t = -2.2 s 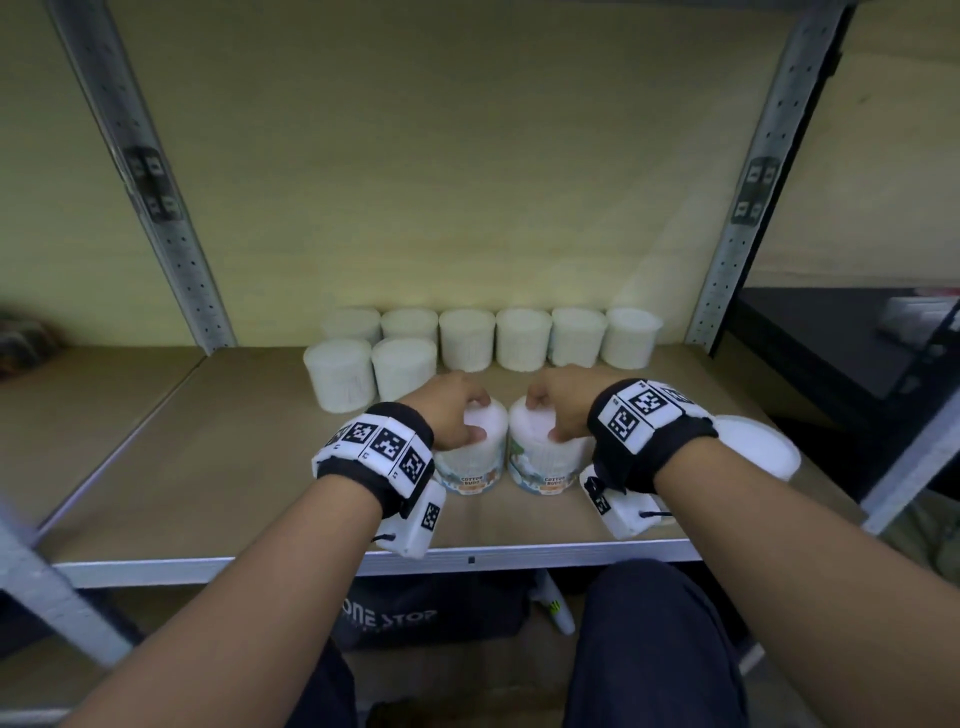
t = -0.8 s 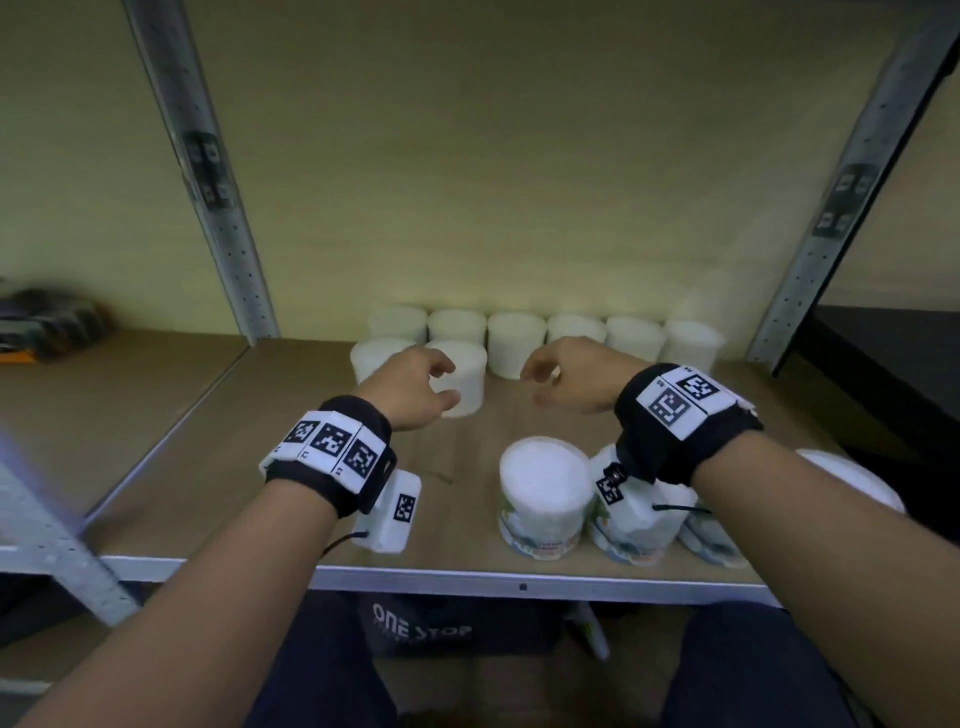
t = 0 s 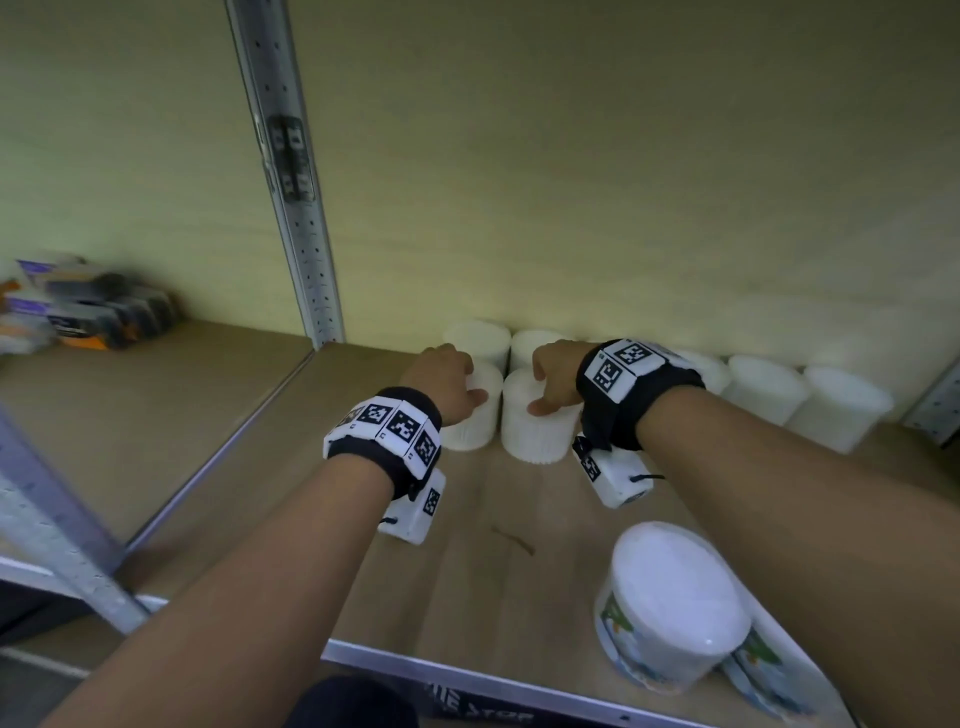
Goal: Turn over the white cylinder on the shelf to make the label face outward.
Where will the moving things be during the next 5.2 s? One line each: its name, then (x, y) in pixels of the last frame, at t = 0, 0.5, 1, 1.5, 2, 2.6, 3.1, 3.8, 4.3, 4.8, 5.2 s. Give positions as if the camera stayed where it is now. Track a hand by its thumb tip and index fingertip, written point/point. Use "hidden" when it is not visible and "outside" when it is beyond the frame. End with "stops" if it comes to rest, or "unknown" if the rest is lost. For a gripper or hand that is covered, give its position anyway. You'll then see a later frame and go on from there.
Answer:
left hand: (485, 388)/(465, 363) (484, 389)/(469, 363) (484, 390)/(471, 364) (484, 391)/(471, 366) (484, 391)/(471, 368) (484, 391)/(471, 367) (484, 392)/(472, 367) (478, 385)/(465, 359) (462, 392)/(474, 361) (491, 381)/(467, 355) (474, 390)/(482, 360)
right hand: (523, 401)/(546, 367) (559, 396)/(525, 375) (541, 408)/(532, 369) (527, 402)/(546, 371) (560, 403)/(527, 376) (533, 409)/(538, 368) (548, 409)/(528, 368) stops

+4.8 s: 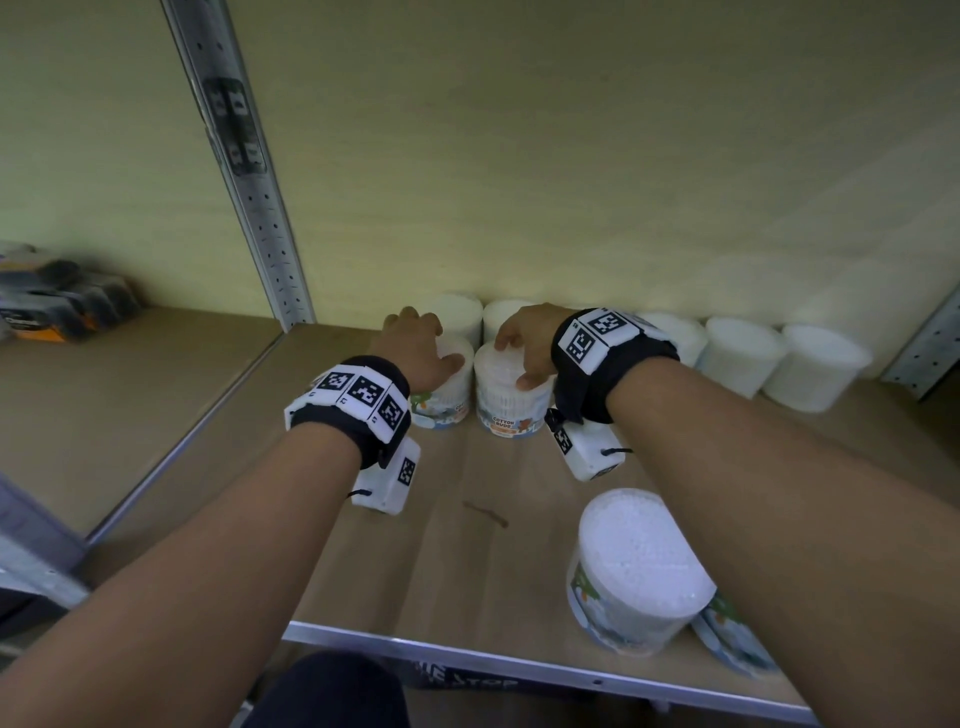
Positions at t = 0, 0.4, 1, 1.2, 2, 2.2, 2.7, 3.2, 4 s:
white cylindrical tub with label: (442, 386) (439, 385) (438, 384) (437, 383) (423, 426) (411, 454) (392, 515) (400, 535) (393, 470)
white cylindrical tub with label: (513, 390) (514, 391) (513, 391) (513, 390) (507, 437) (500, 468) (497, 545) (510, 569) (527, 569)
left hand: (461, 354)/(436, 329) (443, 364)/(452, 333) (453, 363)/(442, 337) (445, 367)/(447, 335) (435, 414)/(441, 378) (419, 445)/(428, 406) (399, 517)/(413, 468) (414, 538)/(428, 488) (623, 424)/(611, 384)
right hand: (519, 381)/(499, 342) (517, 382)/(500, 341) (517, 381)/(499, 340) (514, 380)/(499, 339) (513, 441)/(496, 391) (512, 476)/(491, 418) (510, 557)/(481, 477) (530, 586)/(488, 498) (707, 437)/(697, 412)

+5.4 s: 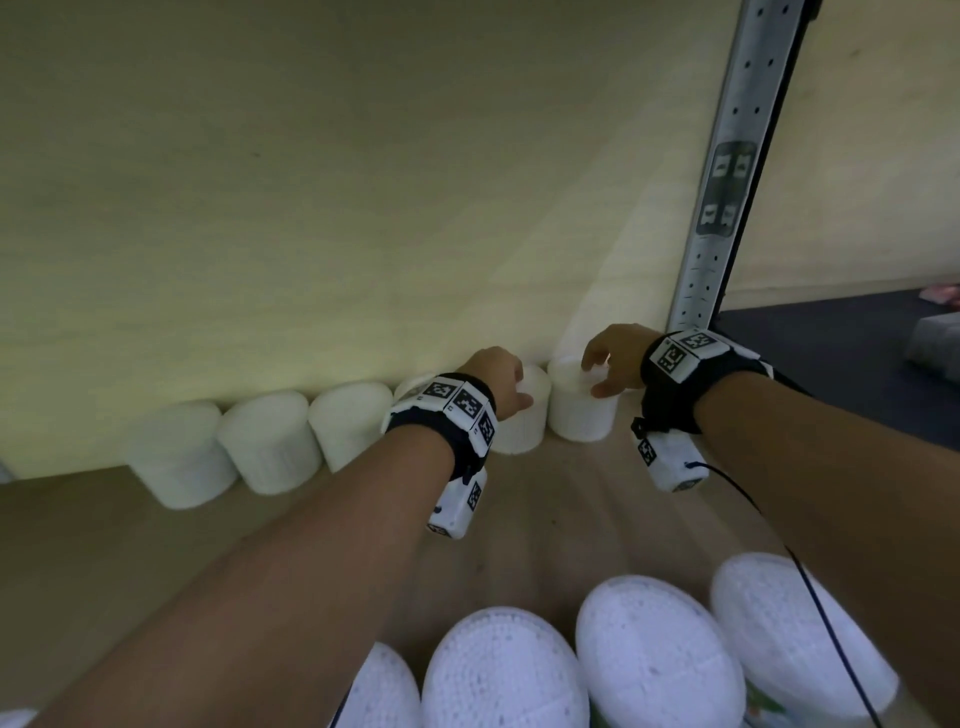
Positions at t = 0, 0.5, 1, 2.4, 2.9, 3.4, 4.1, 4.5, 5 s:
left hand: (530, 392)/(514, 370) (530, 397)/(514, 374) (530, 396)/(514, 373) (529, 398)/(516, 375) (528, 396)/(516, 375) (530, 396)/(515, 375) (492, 389)/(535, 376) (537, 389)/(505, 371) (532, 382)/(516, 363)
right hand: (592, 390)/(589, 365) (558, 377)/(589, 360) (587, 374)/(575, 345) (589, 385)/(581, 356) (565, 380)/(597, 362) (597, 383)/(576, 355) stops

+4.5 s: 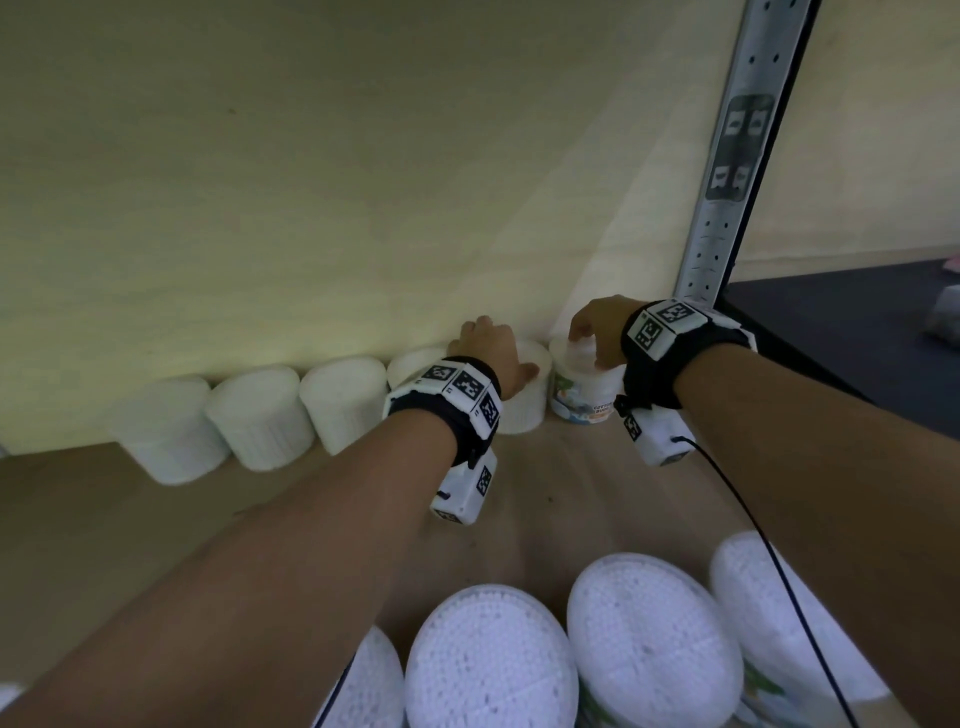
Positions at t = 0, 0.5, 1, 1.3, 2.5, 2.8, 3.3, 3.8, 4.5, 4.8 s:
white cylindrical tub with label: (585, 381) (586, 382) (586, 381) (586, 381) (586, 383) (596, 402) (648, 466) (699, 519) (688, 527) (688, 527)
white cylindrical tub with label: (521, 392) (523, 392) (519, 389) (522, 391) (522, 391) (528, 411) (557, 474) (582, 511) (576, 520) (576, 520)
left hand: (534, 364)/(502, 346) (530, 357)/(513, 337) (501, 369)/(530, 344) (534, 353)/(507, 339) (539, 362)/(510, 353) (551, 381)/(519, 374) (558, 454)/(547, 424) (593, 523)/(581, 473) (515, 455)/(515, 420) (382, 411)/(379, 380)
right hand: (598, 357)/(576, 330) (598, 357)/(576, 329) (599, 355)/(576, 332) (597, 355)/(576, 331) (598, 357)/(576, 331) (608, 378)/(590, 349) (632, 449)/(638, 400) (682, 508)/(672, 446) (613, 424)/(612, 398) (493, 380)/(500, 361)

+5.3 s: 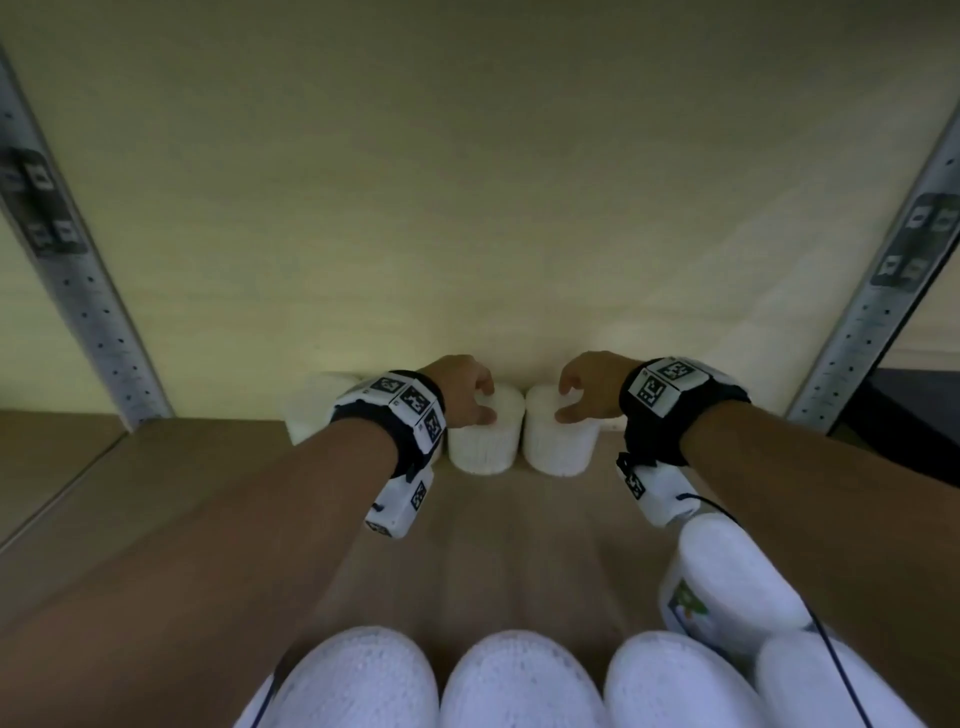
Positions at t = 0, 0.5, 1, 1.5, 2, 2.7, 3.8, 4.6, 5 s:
left hand: (497, 413)/(487, 388) (495, 415)/(488, 390) (496, 415)/(489, 390) (495, 415)/(489, 389) (496, 413)/(490, 388) (495, 414)/(491, 387) (468, 394)/(497, 386) (488, 411)/(498, 386) (516, 407)/(500, 388)
right hand: (552, 412)/(562, 387) (579, 412)/(551, 391) (544, 409)/(566, 382) (575, 409)/(546, 386) (554, 417)/(563, 381) (548, 413)/(565, 380) (572, 414)/(553, 385) stops

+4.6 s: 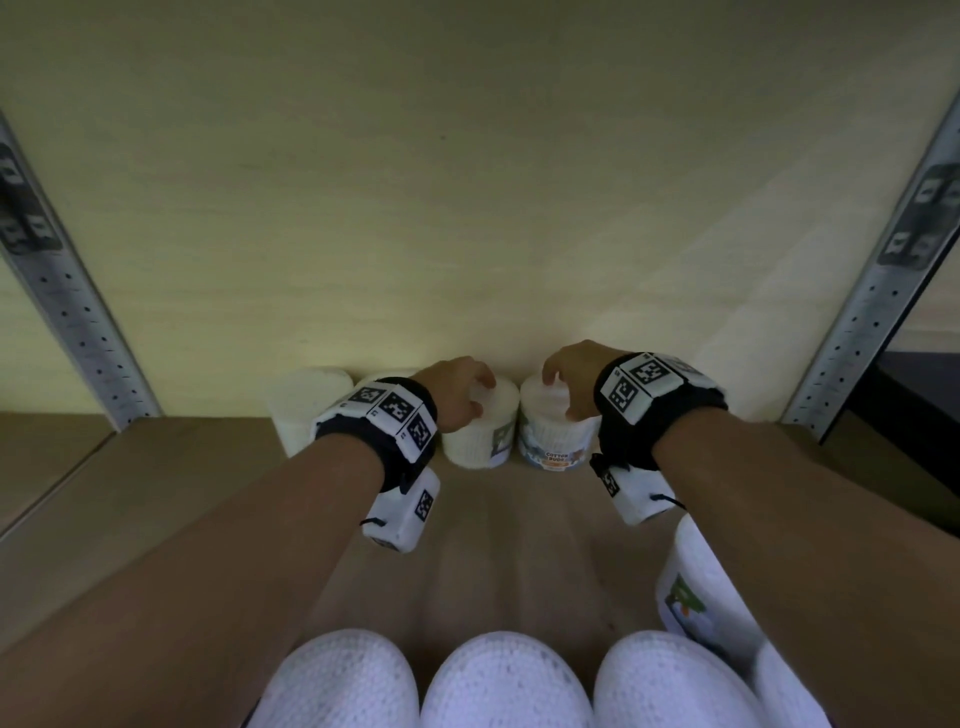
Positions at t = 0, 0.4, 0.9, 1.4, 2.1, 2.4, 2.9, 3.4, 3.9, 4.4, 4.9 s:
white cylindrical tub with label: (557, 425) (556, 425) (556, 424) (556, 423) (554, 423) (554, 424) (563, 453) (580, 527) (597, 551) (609, 547) (631, 586)
white cylindrical tub with label: (480, 425) (485, 426) (480, 426) (481, 426) (482, 426) (479, 427) (482, 462) (491, 546) (513, 582) (489, 580) (489, 580)
left hand: (479, 403)/(490, 377) (508, 399)/(492, 379) (477, 403)/(497, 384) (495, 404)/(484, 380) (503, 403)/(482, 380) (494, 406)/(486, 379) (499, 448)/(495, 417) (504, 541)/(509, 476) (503, 622)/(529, 538) (483, 532)/(487, 503) (304, 427)/(309, 395)
right hand: (566, 402)/(547, 371) (566, 402)/(549, 376) (565, 409)/(548, 378) (567, 404)/(549, 376) (563, 413)/(547, 378) (565, 407)/(550, 377) (577, 446)/(555, 410) (611, 542)/(582, 487) (637, 612)/(597, 536) (616, 573)/(591, 518) (453, 418)/(452, 404)

